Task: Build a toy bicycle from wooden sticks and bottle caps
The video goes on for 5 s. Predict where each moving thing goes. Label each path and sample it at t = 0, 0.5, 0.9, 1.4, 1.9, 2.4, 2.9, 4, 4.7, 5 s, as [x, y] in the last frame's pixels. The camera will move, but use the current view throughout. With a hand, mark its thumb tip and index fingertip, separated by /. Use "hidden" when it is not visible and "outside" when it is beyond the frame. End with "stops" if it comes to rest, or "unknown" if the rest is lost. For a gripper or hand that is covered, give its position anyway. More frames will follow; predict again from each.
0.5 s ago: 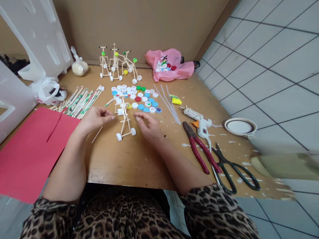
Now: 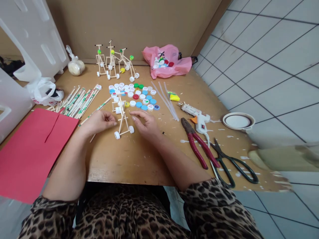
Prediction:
left hand: [116, 124]/[114, 125] [107, 105]/[106, 101] [116, 129]/[110, 124] [118, 138]/[117, 133] [119, 136]/[119, 133] [120, 136]/[121, 133] [123, 134]/[122, 130] [117, 106]/[114, 102] [120, 103]/[120, 104] [118, 103]/[120, 104]
right hand: [131, 117]/[126, 115] [131, 116]/[128, 116] [129, 124]/[129, 125] [128, 132]/[126, 130] [130, 132]/[127, 130] [130, 131]/[127, 130] [129, 130]/[127, 128] [128, 123]/[127, 123] [127, 124]/[126, 129] [128, 123]/[127, 128]

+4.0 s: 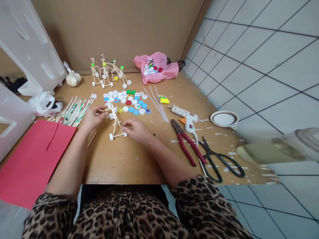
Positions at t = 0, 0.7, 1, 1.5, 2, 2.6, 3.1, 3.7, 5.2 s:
triangular stick frame with two white cap wheels: [118, 129] [119, 129] [120, 129] [120, 129] [120, 128] [122, 128] [130, 126] [128, 123] [129, 123]
stick bicycle front frame with handlebar and wheel: [112, 110] [113, 110] [113, 111] [113, 111] [112, 111] [109, 111] [108, 115] [106, 122] hidden
left hand: [110, 112]/[107, 109] [113, 110]/[113, 110] [111, 110]/[113, 110] [113, 110]/[114, 110] [112, 111]/[112, 109] [107, 110]/[108, 107] [106, 114]/[105, 113] [100, 116]/[98, 118] [118, 119]/[121, 114]
right hand: [122, 128]/[121, 128] [121, 129]/[121, 133] [122, 127]/[122, 132] [123, 127]/[121, 131] [124, 125]/[121, 125] [126, 128]/[121, 126] [132, 126]/[130, 123] [130, 121]/[130, 121] [133, 123]/[131, 110]

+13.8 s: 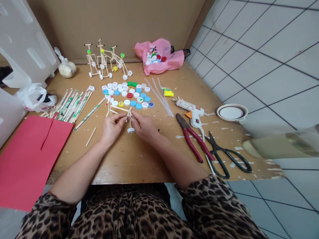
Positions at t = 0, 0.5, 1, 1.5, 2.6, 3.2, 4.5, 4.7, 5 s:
triangular stick frame with two white cap wheels: [131, 123] [129, 123] [129, 123] [129, 124] [141, 127] [132, 128] stops
stick bicycle front frame with handlebar and wheel: [117, 110] [117, 110] [116, 110] [115, 109] [113, 108] [105, 106] stops
white hot glue gun: [191, 110] [191, 110] [191, 110] [191, 110] [191, 110] [192, 108] [147, 113] stops
left hand: [126, 117]/[129, 115] [126, 117]/[129, 116] [126, 117]/[129, 116] [127, 116]/[127, 116] [128, 118]/[125, 112] [125, 112]/[122, 109] [122, 107]/[118, 109] stops
right hand: [129, 118]/[123, 115] [129, 118]/[124, 109] [128, 119]/[123, 107] [127, 120]/[122, 109] [148, 117]/[144, 113] [191, 117]/[198, 112] [141, 124]/[137, 121] stops

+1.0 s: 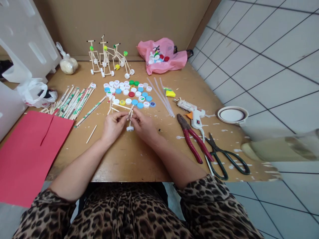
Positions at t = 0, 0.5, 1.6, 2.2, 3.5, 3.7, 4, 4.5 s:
triangular stick frame with two white cap wheels: [131, 121] [130, 123] [143, 126] [133, 127] stops
stick bicycle front frame with handlebar and wheel: [118, 108] [117, 107] [115, 106] [108, 103] stops
white hot glue gun: [192, 111] [192, 111] [192, 111] [194, 109] [149, 112] stops
left hand: [128, 116]/[130, 115] [129, 115]/[128, 115] [130, 116]/[127, 110] [128, 110]/[124, 108] [124, 105]/[120, 107] stops
right hand: [129, 118]/[125, 106] [129, 119]/[124, 107] [149, 116]/[145, 112] [193, 118]/[199, 113] [143, 122]/[138, 120] stops

